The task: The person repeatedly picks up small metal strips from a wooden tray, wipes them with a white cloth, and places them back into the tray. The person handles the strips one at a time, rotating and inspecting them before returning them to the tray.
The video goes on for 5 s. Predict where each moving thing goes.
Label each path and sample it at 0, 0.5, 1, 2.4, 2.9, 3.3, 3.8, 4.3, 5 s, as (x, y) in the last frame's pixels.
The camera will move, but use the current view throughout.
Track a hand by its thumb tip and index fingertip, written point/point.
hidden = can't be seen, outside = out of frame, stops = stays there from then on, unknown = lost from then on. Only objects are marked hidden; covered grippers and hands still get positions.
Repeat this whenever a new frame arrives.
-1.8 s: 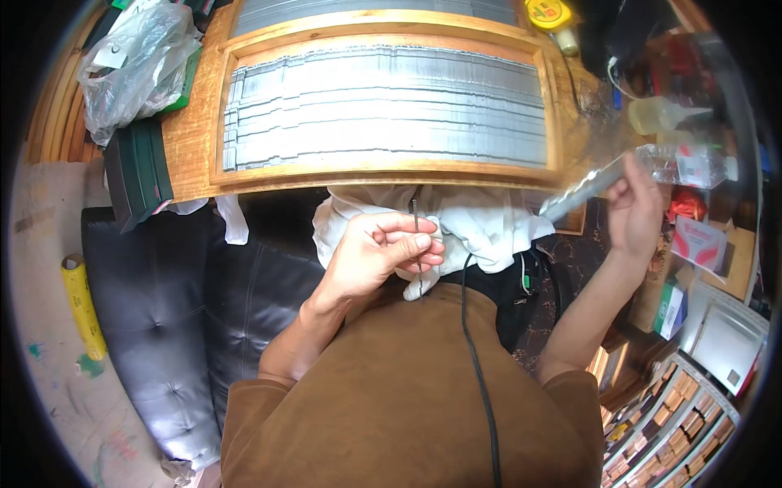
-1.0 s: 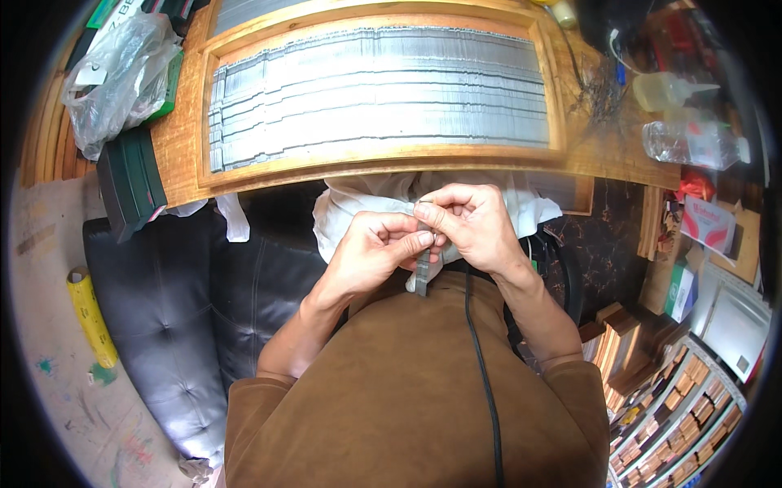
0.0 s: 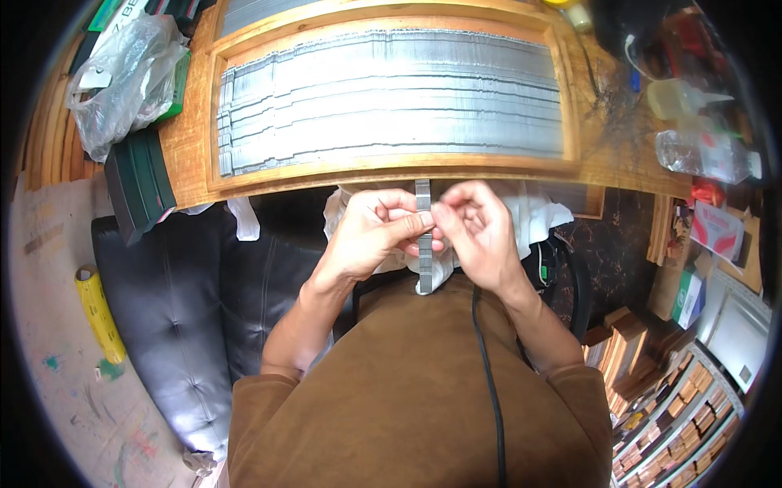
bunch of thin metal strips: (424, 237) (431, 233) (428, 251) (430, 270) (428, 270) (429, 270) (431, 271) (433, 268) (435, 256)
left hand: (428, 214)/(429, 217) (437, 212)/(440, 207) (439, 236)/(442, 234) (438, 251)/(444, 249) (438, 250)/(442, 253) (438, 250)/(441, 253) (437, 249)/(442, 249) (438, 248)/(437, 257) (441, 243)/(446, 235)
right hand: (429, 216)/(436, 220) (428, 296)/(423, 285) (453, 220)/(451, 228) (426, 233)/(423, 225) (432, 235)/(434, 217) (433, 233)/(435, 215) (435, 232)/(440, 215) (442, 222)/(437, 216) (608, 163)/(604, 149)

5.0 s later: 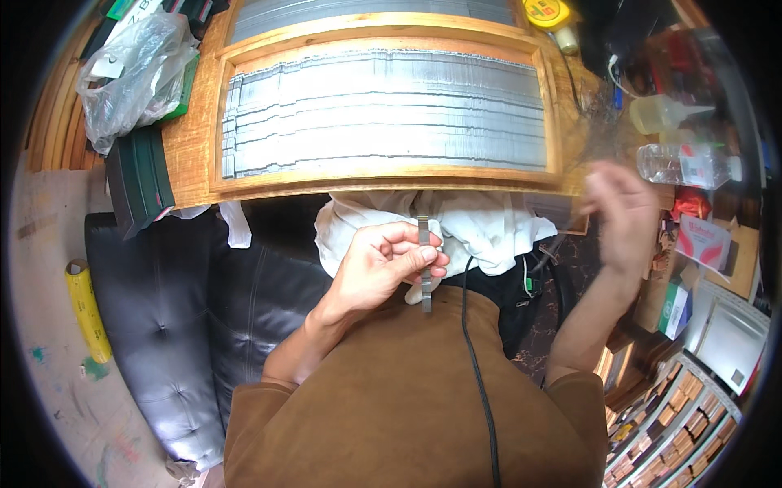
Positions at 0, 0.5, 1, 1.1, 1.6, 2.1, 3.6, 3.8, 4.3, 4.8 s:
bunch of thin metal strips: (425, 264) (434, 276) (430, 277) (430, 278) (429, 278) (429, 276) (433, 271) (436, 273) (461, 157) (482, 4)
left hand: (432, 251)/(437, 244) (439, 257)/(445, 254) (436, 258)/(444, 256) (436, 259)/(443, 256) (435, 259)/(443, 257) (438, 259)/(443, 260) (438, 252)/(442, 252) (440, 258)/(445, 254) (429, 193)/(443, 177) outside
right hand: (592, 177)/(588, 163) (440, 235)/(437, 223) (434, 244)/(436, 225) (435, 244)/(436, 227) (434, 243)/(436, 227) (438, 241)/(438, 226) (438, 232)/(436, 227) (438, 243)/(433, 229) (434, 201)/(433, 185) outside

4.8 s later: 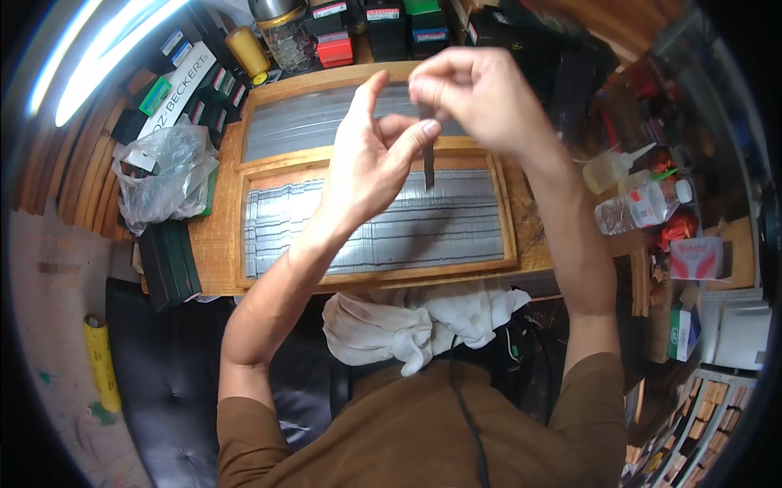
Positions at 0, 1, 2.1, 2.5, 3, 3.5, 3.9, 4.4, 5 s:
bunch of thin metal strips: (428, 137) (443, 115) hidden hidden hidden hidden hidden hidden hidden
bunch of thin metal strips: hidden hidden hidden hidden (257, 237) (257, 237) (255, 238) (246, 249) (204, 264)
left hand: (431, 127)/(388, 85) (461, 171)/(446, 133) (296, 205)/(292, 189) (283, 282)/(269, 270) (302, 294)/(263, 267) (309, 294)/(265, 266) (308, 294)/(266, 266) (229, 243)/(215, 229) (182, 247)/(188, 235)
right hand: (416, 84)/(410, 83) (426, 80)/(430, 81) (381, 132)/(382, 135) (295, 192)/(282, 185) (264, 201)/(259, 193) (258, 194)/(262, 195) (256, 205)/(258, 193) (240, 198)/(245, 196) (259, 220)/(270, 218)

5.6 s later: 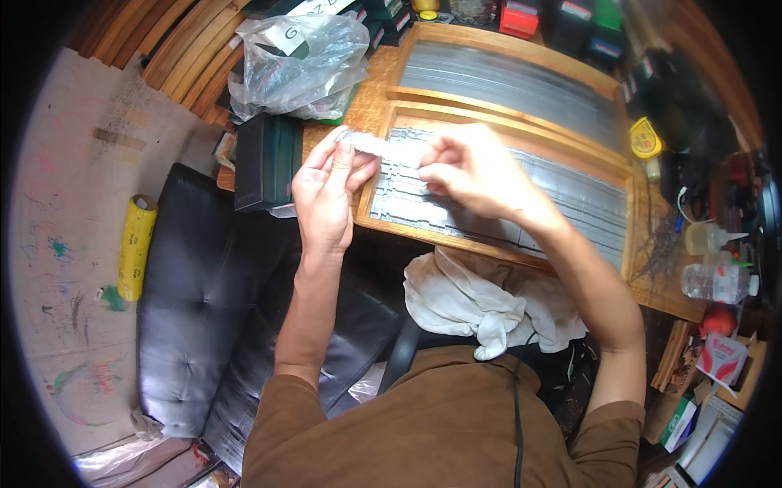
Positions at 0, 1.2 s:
bunch of thin metal strips: (389, 150) (425, 154)
left hand: (345, 145)/(346, 132) (370, 144)/(356, 120)
right hand: (422, 173)/(426, 171) (448, 167)/(451, 168)

